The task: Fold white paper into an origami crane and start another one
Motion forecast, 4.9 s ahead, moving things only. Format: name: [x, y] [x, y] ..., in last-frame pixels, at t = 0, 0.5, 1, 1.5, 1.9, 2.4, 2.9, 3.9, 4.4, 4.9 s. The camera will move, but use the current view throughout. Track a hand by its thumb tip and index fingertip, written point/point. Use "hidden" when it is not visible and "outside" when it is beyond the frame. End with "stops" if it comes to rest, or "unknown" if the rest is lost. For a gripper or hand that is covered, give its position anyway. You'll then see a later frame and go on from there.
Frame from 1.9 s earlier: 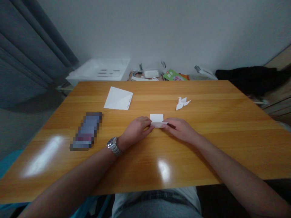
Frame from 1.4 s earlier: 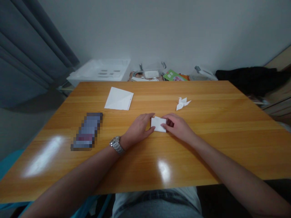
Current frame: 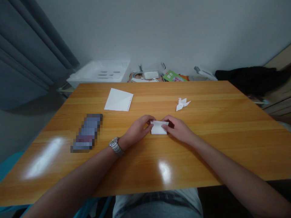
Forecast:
small folded white paper: [159, 128] [160, 126] [160, 126] [159, 126] [159, 126] [160, 130] [161, 130] [160, 132] [160, 131] [160, 135]
left hand: [153, 125]/[155, 122] [154, 123]/[154, 118] [154, 122]/[154, 118] [153, 121]/[152, 118] [153, 121]/[152, 118] [156, 125]/[155, 121] [156, 125]/[155, 119] [157, 125]/[156, 123] [158, 125]/[155, 125] [159, 128]/[156, 128]
right hand: [163, 125]/[162, 125] [163, 123]/[163, 122] [164, 122]/[162, 118] [164, 122]/[162, 118] [164, 122]/[162, 118] [162, 125]/[161, 126] [162, 125]/[161, 125] [161, 127]/[160, 127] [162, 125]/[161, 127] [161, 128]/[160, 129]

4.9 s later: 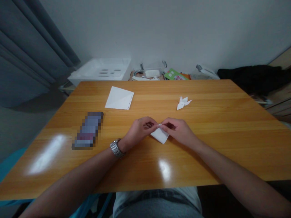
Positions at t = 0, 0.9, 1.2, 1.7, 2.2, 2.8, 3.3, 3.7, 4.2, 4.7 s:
small folded white paper: [160, 134] [160, 132] [162, 126] [162, 125] [162, 124] [162, 124] [162, 124] [160, 126] [157, 128] [159, 125]
left hand: [159, 127]/[157, 127] [157, 126]/[156, 126] [159, 125]/[156, 123] [157, 122]/[155, 120] [157, 121]/[155, 122] [156, 119]/[156, 121] [154, 118]/[155, 121] [157, 120]/[157, 120] [156, 120]/[154, 122] [156, 119]/[155, 120]
right hand: [161, 127]/[160, 128] [161, 126]/[161, 128] [165, 121]/[164, 123] [166, 120]/[165, 121] [166, 119]/[166, 121] [167, 118]/[166, 120] [166, 118]/[167, 121] [164, 120]/[165, 123] [162, 122]/[161, 123] [165, 119]/[163, 121]

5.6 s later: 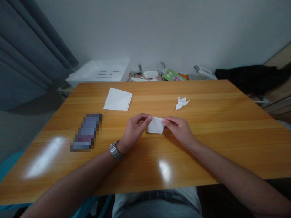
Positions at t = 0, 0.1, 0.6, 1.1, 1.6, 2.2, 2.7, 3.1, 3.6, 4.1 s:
small folded white paper: [156, 125] [156, 126] [156, 134] [157, 131] [158, 131] [159, 128] [160, 127] [158, 126] [160, 131] [158, 133]
left hand: [152, 118]/[152, 120] [152, 118]/[152, 120] [156, 124]/[154, 127] [156, 124]/[155, 125] [156, 124]/[154, 125] [155, 124]/[155, 126] [154, 123]/[153, 127] [151, 121]/[152, 123] [154, 125]/[155, 126] [156, 127]/[155, 128]
right hand: [163, 120]/[159, 122] [163, 121]/[160, 122] [160, 126]/[157, 128] [161, 125]/[158, 127] [162, 124]/[159, 126] [163, 122]/[160, 124] [164, 120]/[161, 122] [163, 121]/[161, 122] [162, 124]/[160, 127] [160, 126]/[158, 128]

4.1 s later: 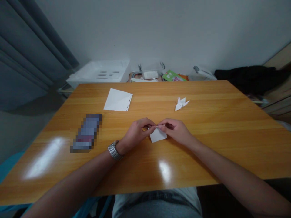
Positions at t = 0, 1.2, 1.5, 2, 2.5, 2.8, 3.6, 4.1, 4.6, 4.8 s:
small folded white paper: [158, 134] [157, 129] [158, 128] [158, 128] [158, 129] [158, 129] [158, 130] [157, 129] [158, 125] [159, 122]
left hand: [156, 127]/[155, 129] [153, 125]/[154, 120] [156, 136]/[160, 127] [157, 137]/[160, 126] [156, 137]/[162, 128] [156, 137]/[162, 128] [155, 132]/[159, 126] [156, 131]/[155, 115] [154, 132]/[149, 110] [152, 131]/[150, 117]
right hand: [160, 127]/[158, 128] [162, 122]/[161, 125] [163, 122]/[162, 124] [162, 124]/[160, 124] [166, 127]/[164, 127] [167, 127]/[163, 127] [164, 136]/[158, 131] [163, 128]/[160, 129] [168, 119]/[168, 120] [169, 117]/[171, 119]

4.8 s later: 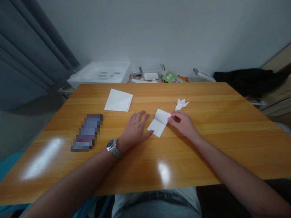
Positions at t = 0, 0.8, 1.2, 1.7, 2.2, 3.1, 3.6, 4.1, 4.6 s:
left hand: [152, 131]/[150, 117] [155, 136]/[158, 127] [151, 130]/[156, 123] [154, 129]/[154, 124] [154, 128]/[154, 124] [156, 137]/[160, 131] stops
right hand: [169, 118]/[171, 120] [167, 121]/[166, 116] [164, 129]/[158, 123] [163, 130]/[156, 125] [166, 130]/[159, 125] [165, 122]/[165, 123] [163, 121]/[163, 122] [170, 126]/[167, 127] [167, 121]/[165, 121]

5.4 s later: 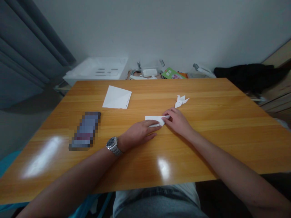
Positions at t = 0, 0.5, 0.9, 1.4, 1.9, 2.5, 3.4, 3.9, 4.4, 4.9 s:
right hand: [163, 118]/[163, 118] [163, 118]/[164, 118] [163, 118]/[164, 118] [163, 118]/[164, 118] [164, 119]/[162, 112] [163, 129]/[158, 124] [174, 115]/[170, 111] [166, 131]/[158, 120] [167, 128]/[161, 117] [169, 124]/[164, 113]

